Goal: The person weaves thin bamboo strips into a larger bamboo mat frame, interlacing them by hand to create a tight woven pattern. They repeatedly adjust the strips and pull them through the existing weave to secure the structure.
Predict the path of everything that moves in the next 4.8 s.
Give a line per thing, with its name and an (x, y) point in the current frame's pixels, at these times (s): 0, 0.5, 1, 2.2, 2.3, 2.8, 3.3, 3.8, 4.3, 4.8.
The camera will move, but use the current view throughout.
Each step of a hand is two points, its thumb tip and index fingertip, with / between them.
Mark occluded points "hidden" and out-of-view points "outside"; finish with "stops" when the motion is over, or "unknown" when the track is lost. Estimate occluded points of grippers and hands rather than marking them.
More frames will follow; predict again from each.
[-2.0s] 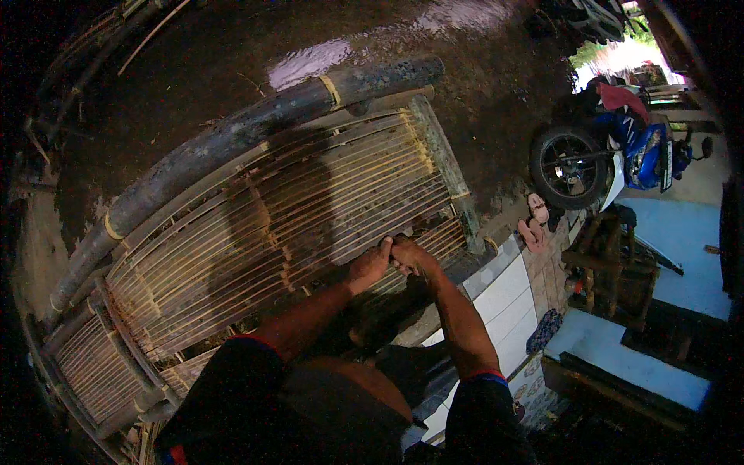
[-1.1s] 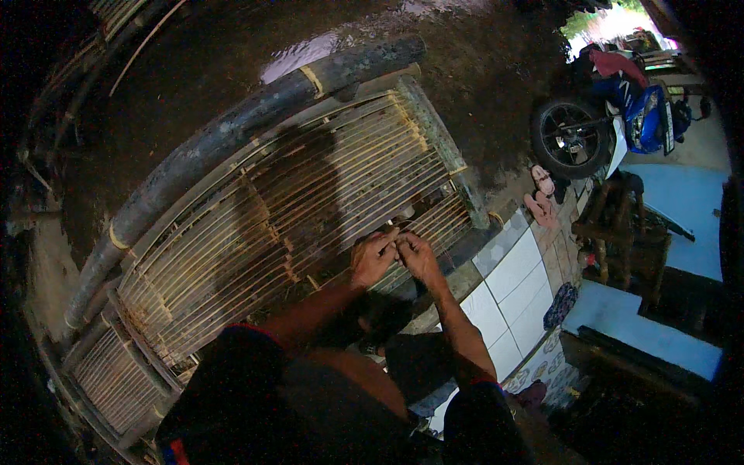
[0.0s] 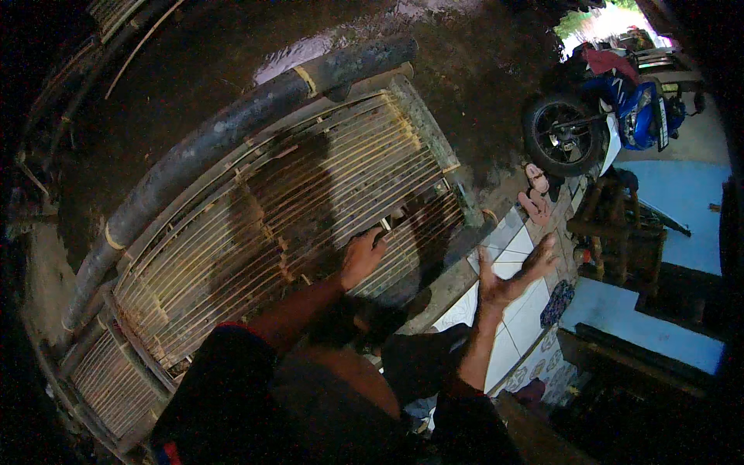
long thin bamboo slat: hidden hidden hidden (325, 255) (332, 254) (331, 256) (329, 267) (322, 269) stops
thin brown binding cord: (498, 255) (510, 290) (389, 244) hidden hidden hidden hidden hidden (391, 277) (389, 229)
left hand: (383, 241)/(380, 231) (388, 243)/(381, 231) (380, 240)/(378, 239) (354, 282)/(356, 258) (329, 296)/(328, 271) (286, 307)/(277, 289) (296, 298)/(289, 292) (300, 295)/(296, 282) (385, 240)/(380, 233) (366, 215)/(383, 224)
right hand: (480, 246)/(549, 245) (582, 287)/(602, 288) (394, 249)/(407, 234) (400, 218)/(402, 214) (403, 213)/(405, 205) (400, 212)/(401, 204) (406, 201)/(411, 202) (428, 191)/(429, 194) (397, 283)/(396, 285) (395, 232)/(397, 220)

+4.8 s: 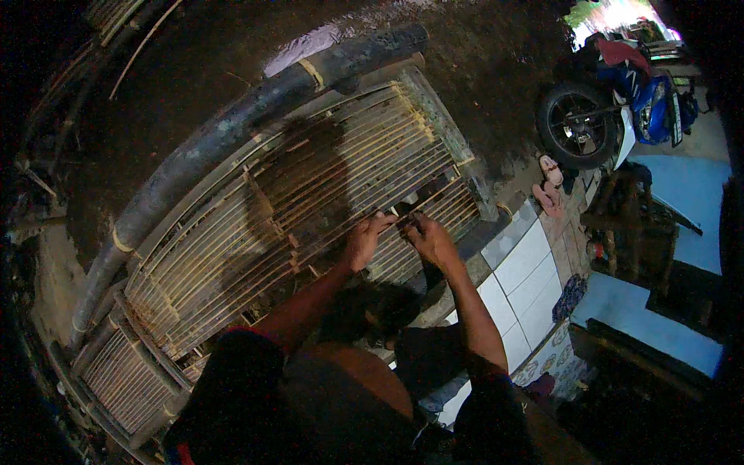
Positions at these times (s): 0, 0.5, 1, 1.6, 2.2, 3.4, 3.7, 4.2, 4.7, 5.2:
thin brown binding cord: (402, 224) (399, 223) (398, 221) (413, 211) (401, 226) (405, 243) (407, 238) (401, 244) (409, 216) (417, 235)
left hand: (378, 210)/(396, 219) (394, 210)/(399, 224) (393, 206)/(398, 228) (392, 218)/(390, 230) (398, 230)/(399, 230) (392, 231)/(387, 233) (397, 229)/(390, 233) (396, 228)/(390, 230) (397, 230)/(391, 226) (407, 253)/(415, 243)
right hand: (408, 227)/(411, 215) (389, 216)/(396, 227) (391, 220)/(395, 229) (431, 207)/(435, 202) (404, 233)/(401, 232) (421, 246)/(434, 229) (411, 242)/(417, 232) (415, 252)/(416, 263) (428, 204)/(422, 214) (427, 226)/(420, 239)

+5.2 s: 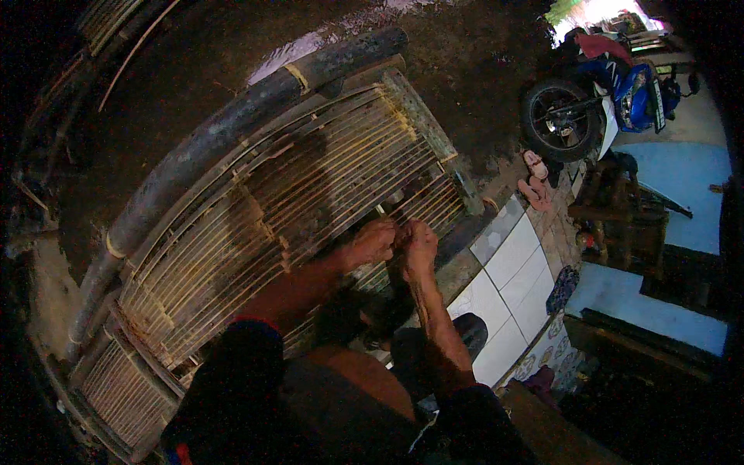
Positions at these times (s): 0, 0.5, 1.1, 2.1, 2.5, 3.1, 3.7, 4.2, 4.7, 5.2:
thin brown binding cord: hidden hidden (310, 288) (353, 240) (308, 270) (308, 270) (312, 271) (310, 276) (415, 266) (321, 281)
left hand: (391, 250)/(398, 239) (315, 270)/(317, 259) (300, 295)/(294, 294) (301, 282)/(301, 287) (295, 276)/(301, 280) (304, 277)/(305, 276) (303, 287)/(304, 283) (305, 300)/(307, 291) (306, 287)/(300, 279) (314, 287)/(315, 284)
right hand: (409, 221)/(402, 234) (441, 234)/(446, 229) (317, 297)/(320, 276) (413, 170)/(418, 161) (305, 272)/(307, 276) (320, 271)/(322, 271) (322, 275)/(320, 276) (323, 274)/(324, 258) (513, 246)/(526, 236) (333, 276)/(341, 259)

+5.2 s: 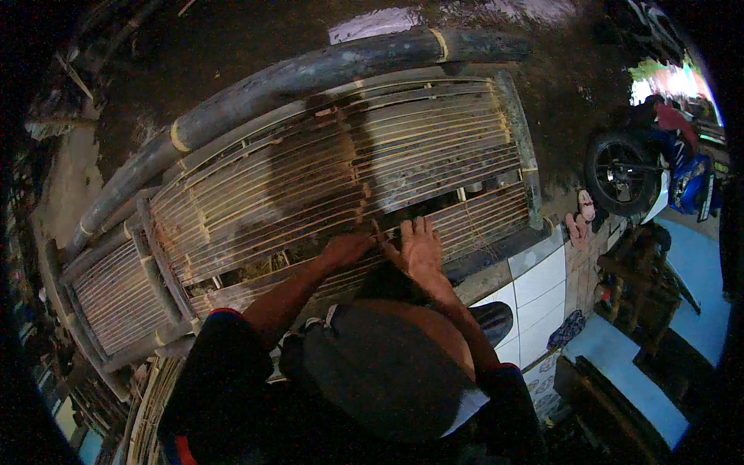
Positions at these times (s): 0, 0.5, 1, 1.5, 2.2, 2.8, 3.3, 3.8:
thin brown binding cord: hidden hidden hidden hidden hidden hidden (309, 279) (367, 266)
left hand: (371, 244)/(370, 242) (372, 243)/(369, 243) (382, 260)/(384, 239) (357, 267)/(355, 253) (232, 276)/(234, 278) (232, 280)/(232, 281) (234, 282)/(231, 277) (302, 275)/(295, 259)
right hand: (400, 239)/(413, 225) (388, 227)/(385, 227) (387, 251)/(379, 255) (404, 239)/(399, 250) (379, 230)/(380, 216) (349, 256)/(367, 242) (307, 288)/(317, 287) (496, 239)/(489, 242)

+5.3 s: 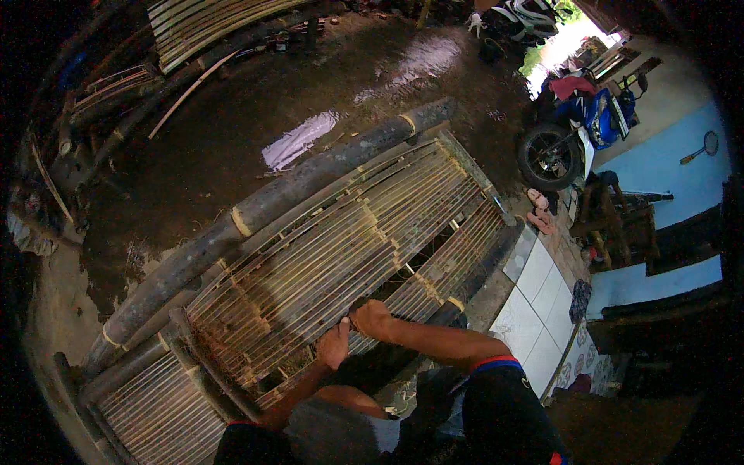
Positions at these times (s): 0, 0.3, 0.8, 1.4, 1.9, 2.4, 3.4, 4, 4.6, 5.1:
thin brown binding cord: (350, 317) (356, 309) (348, 336) (399, 321) (429, 327) (358, 335) (364, 333) (374, 339) hidden hidden
left hand: (343, 320)/(340, 328) (346, 326)/(342, 334) (340, 338)/(344, 331) (349, 340)/(343, 327) (350, 339)/(345, 334) (348, 337)/(336, 328) (359, 343)/(353, 328) (360, 363)/(359, 349) (264, 385)/(265, 389) (213, 388)/(223, 387)
right hand: (362, 326)/(362, 322) (369, 307)/(371, 299) (350, 335)/(350, 336) (479, 292)/(483, 274) (494, 302)/(506, 289) (363, 335)/(370, 322) (375, 329)/(374, 339) (383, 332)/(381, 334) (304, 381)/(299, 367) (287, 393)/(279, 383)

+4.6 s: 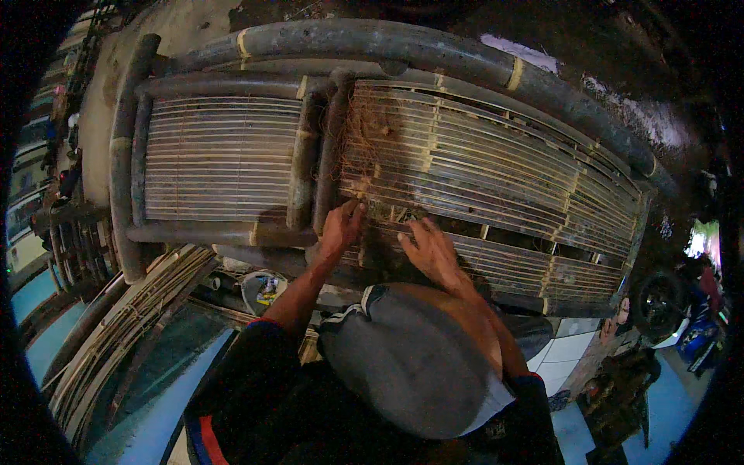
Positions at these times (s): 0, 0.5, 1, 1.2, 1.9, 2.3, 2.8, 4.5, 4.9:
thin brown binding cord: hidden hidden (379, 207) (386, 209) (397, 195) (390, 225) (394, 217) (429, 240) (505, 251)
left hand: (364, 207)/(357, 210) (331, 169)/(337, 176) (352, 205)/(341, 203) (362, 212)/(355, 206) (387, 227)/(379, 218) (379, 206)/(376, 218) (400, 206)/(380, 231) (382, 240)/(380, 221) (391, 239)/(384, 220)
right hand: (405, 240)/(412, 224) (364, 230)/(366, 215) (400, 198)/(395, 214) (414, 193)/(403, 209) (411, 184)/(403, 202) (394, 230)/(397, 227) (388, 217)/(384, 223) (470, 254)/(466, 273) (666, 311)/(647, 306)

